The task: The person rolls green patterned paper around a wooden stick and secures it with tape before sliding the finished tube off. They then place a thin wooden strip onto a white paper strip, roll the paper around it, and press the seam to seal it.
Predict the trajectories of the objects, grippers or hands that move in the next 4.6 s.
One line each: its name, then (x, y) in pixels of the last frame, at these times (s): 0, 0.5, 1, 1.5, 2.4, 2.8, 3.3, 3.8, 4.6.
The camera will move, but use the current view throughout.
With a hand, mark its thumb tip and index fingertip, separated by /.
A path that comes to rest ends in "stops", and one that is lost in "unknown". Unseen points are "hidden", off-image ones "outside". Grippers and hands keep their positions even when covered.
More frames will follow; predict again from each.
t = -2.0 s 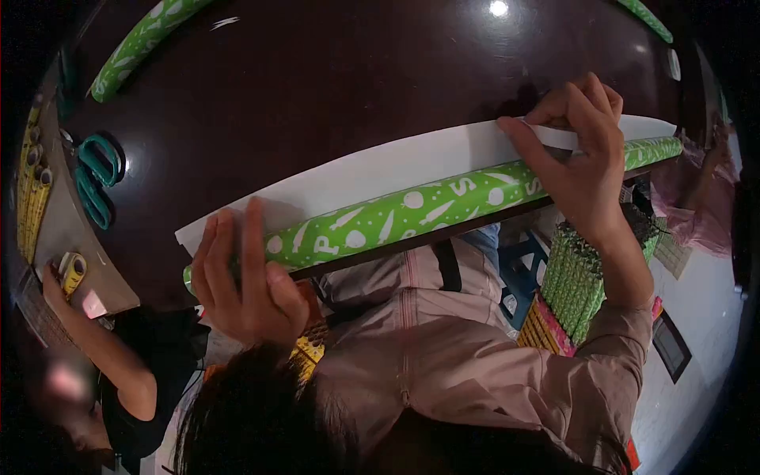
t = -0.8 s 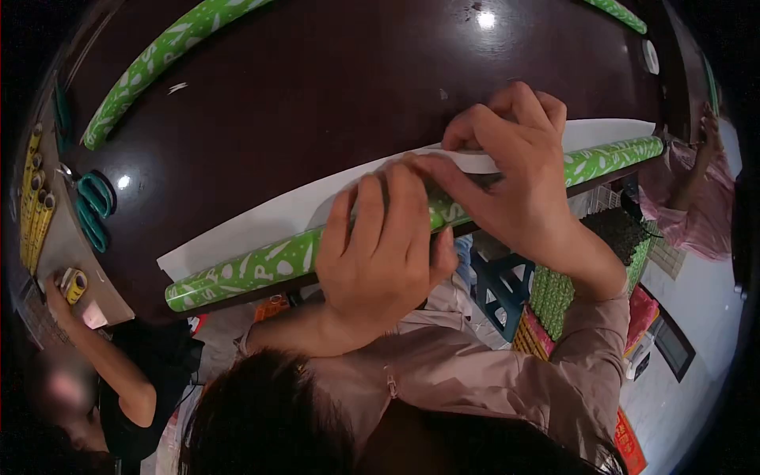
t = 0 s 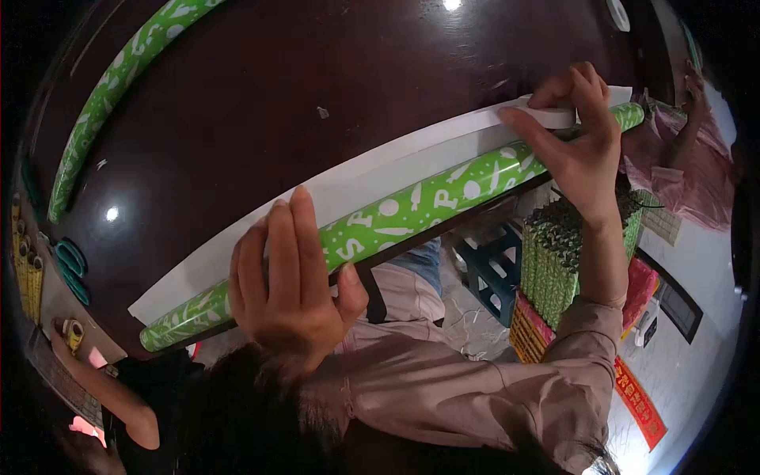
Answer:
green patterned paper roll with white flap: (386, 220) (377, 223) (379, 223) (359, 230) (406, 215) (401, 223) (420, 220) (436, 223) (435, 199)
small white tape roll: (560, 118) (554, 123) (552, 120) (551, 120) (569, 130) (620, 117) (615, 117) (611, 117) (606, 113)
left hand: (335, 262)/(298, 194) (334, 265)/(295, 195) (337, 263)/(300, 193) (531, 186)/(496, 130) (491, 194)/(474, 135) (487, 196)/(466, 135) (486, 196)/(471, 135) (475, 200)/(484, 134) (592, 159)/(582, 118)
right hand: (516, 114)/(541, 110) (510, 113)/(536, 111) (505, 116)/(531, 108) (503, 110)/(531, 106) (530, 138)/(547, 110) (594, 117)/(607, 112) (582, 108)/(599, 107) stops

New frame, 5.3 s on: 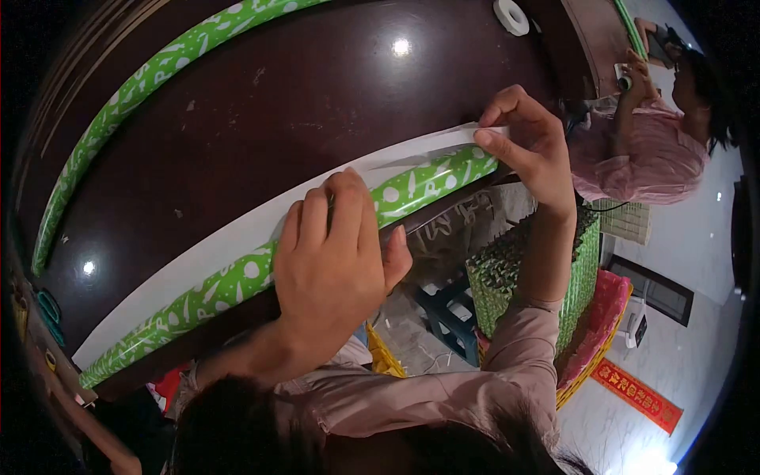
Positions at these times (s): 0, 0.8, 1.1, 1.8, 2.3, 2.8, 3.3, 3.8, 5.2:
green patterned paper roll with white flap: (228, 285) (242, 257) (235, 250) (253, 247) (246, 253) (252, 269) (270, 278) (257, 286) (274, 243)
small white tape roll: (501, 133) (512, 120) (509, 115) (507, 117) (507, 117) (505, 123) (511, 141) (505, 123) (499, 130)
left hand: (389, 229)/(354, 171) (381, 226)/(348, 160) (379, 220)/(347, 151) (383, 220)/(358, 157) (382, 222)/(361, 158) (371, 239)/(362, 175) (348, 247)/(365, 199) (344, 245)/(361, 204) (455, 119)/(454, 117)
right hand: (467, 141)/(482, 128) (473, 123)/(493, 119) (473, 118)/(491, 114) (472, 122)/(492, 117) (473, 118)/(493, 116) (475, 125)/(492, 115) (498, 138)/(509, 126) (494, 145)/(506, 131) (487, 132)/(492, 124)

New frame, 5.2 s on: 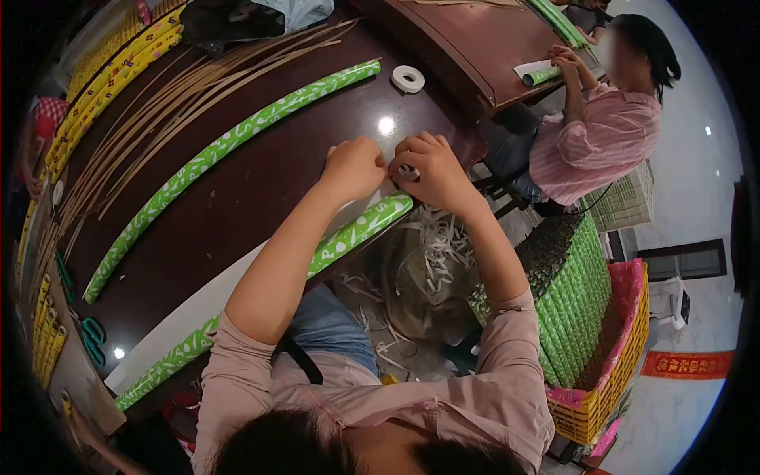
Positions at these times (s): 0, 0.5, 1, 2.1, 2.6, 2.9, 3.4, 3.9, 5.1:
green patterned paper roll with white flap: (279, 279) (275, 283) (275, 284) (193, 321) (174, 327) (158, 357) (163, 348) (163, 350) (174, 347)
small white tape roll: (408, 171) (414, 164) (420, 157) (379, 95) stops
left hand: (381, 175)/(381, 174) (376, 175)/(378, 172) (377, 171)/(380, 175) (242, 314)/(228, 293) (158, 368)/(137, 356) (153, 368)/(142, 357) (157, 366)/(149, 358) (165, 370)/(144, 361) (118, 380)/(100, 374)
right hand: (400, 175)/(399, 169) (397, 180)/(393, 172) (419, 176)/(418, 164) (324, 248)/(326, 212) (283, 230)/(276, 189) (161, 273)/(163, 260) (117, 359)/(119, 351) (119, 366)/(116, 360) (118, 380)/(113, 375)

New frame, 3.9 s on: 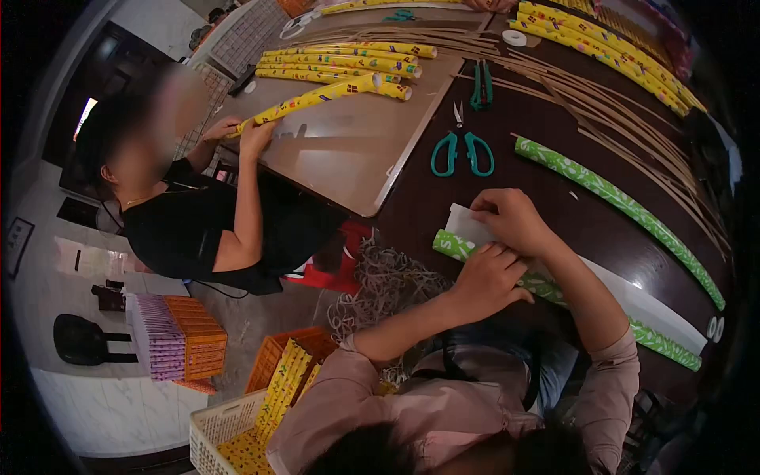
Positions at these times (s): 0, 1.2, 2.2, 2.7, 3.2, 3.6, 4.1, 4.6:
green patterned paper roll with white flap: (568, 294) (574, 306) stops
left hand: (525, 292)/(526, 265) (451, 217)/(433, 182) (451, 218)/(422, 180) (448, 218)/(419, 177) (450, 219)/(418, 175) (448, 220)/(415, 175) (458, 224)/(436, 175) (459, 222)/(427, 176)
right hand: (476, 217)/(475, 208) (461, 220)/(464, 212) (462, 218)/(464, 214) (459, 220)/(464, 214) (459, 221)/(465, 215) (466, 215)/(469, 212) (472, 217)/(470, 208) (470, 223)/(472, 217)

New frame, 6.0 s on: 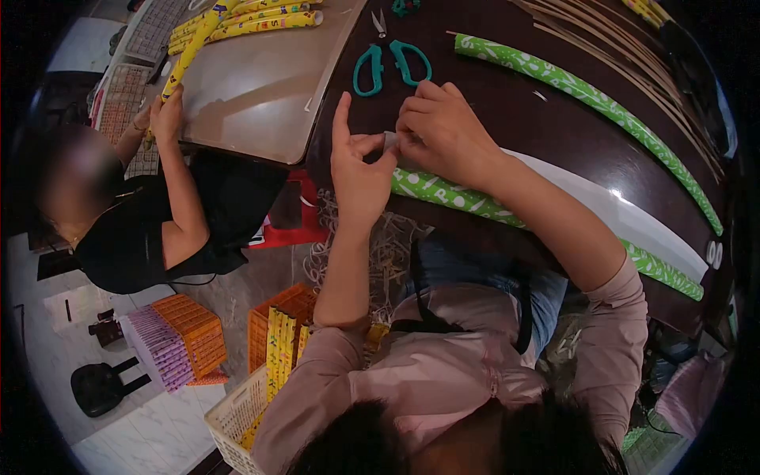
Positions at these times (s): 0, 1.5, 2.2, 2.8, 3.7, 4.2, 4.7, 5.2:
left hand: (395, 149)/(344, 98) (389, 142)/(348, 96) (378, 122)/(335, 83) (388, 117)/(353, 79) (383, 124)/(358, 87) (385, 125)/(378, 77) (383, 118)/(390, 82) (383, 122)/(374, 78)
right hand: (408, 140)/(408, 133) (406, 123)/(416, 122) (412, 120)/(422, 121) stops

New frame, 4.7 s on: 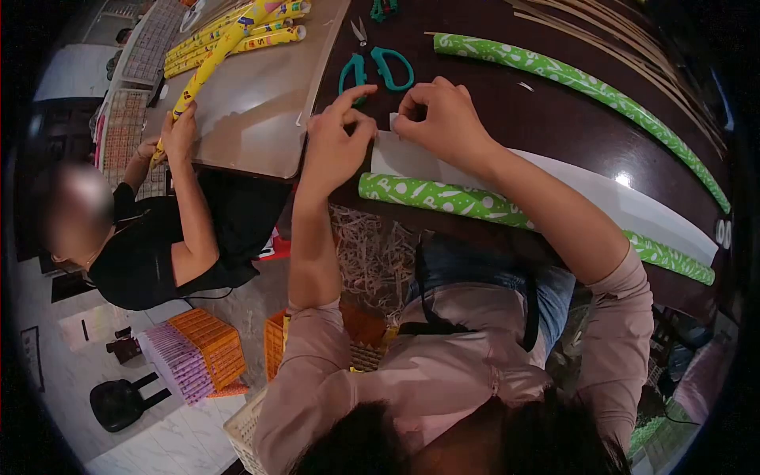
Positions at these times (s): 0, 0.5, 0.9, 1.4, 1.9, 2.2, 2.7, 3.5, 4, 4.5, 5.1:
green patterned paper roll with white flap: (550, 220) (549, 219) (549, 219) (550, 219) (554, 220) (545, 220) (585, 227) (589, 226) (591, 227) (617, 236) (633, 241)
white tape backing strip: (393, 121) (394, 122) (394, 121) (397, 121) (414, 125) (604, 137) (685, 190) (650, 220) (668, 231) (694, 235) hidden
left hand: (368, 126)/(371, 90) (368, 130)/(355, 88) (369, 130)/(358, 88) (360, 107)/(360, 84) (432, 214)/(427, 171) (426, 212)/(424, 178) (421, 208)/(426, 180) (586, 248)/(604, 218) (590, 245)/(602, 217) (585, 241)/(600, 216) (586, 240)/(600, 216)
right hand: (397, 125)/(408, 123) (397, 125)/(409, 124) (397, 126)/(410, 125) (402, 126)/(412, 123) (419, 113)/(430, 114) (672, 124)/(658, 113) (717, 257)/(723, 251) (653, 260)/(668, 245) (713, 227)/(714, 219) (705, 229)/(705, 212) unknown

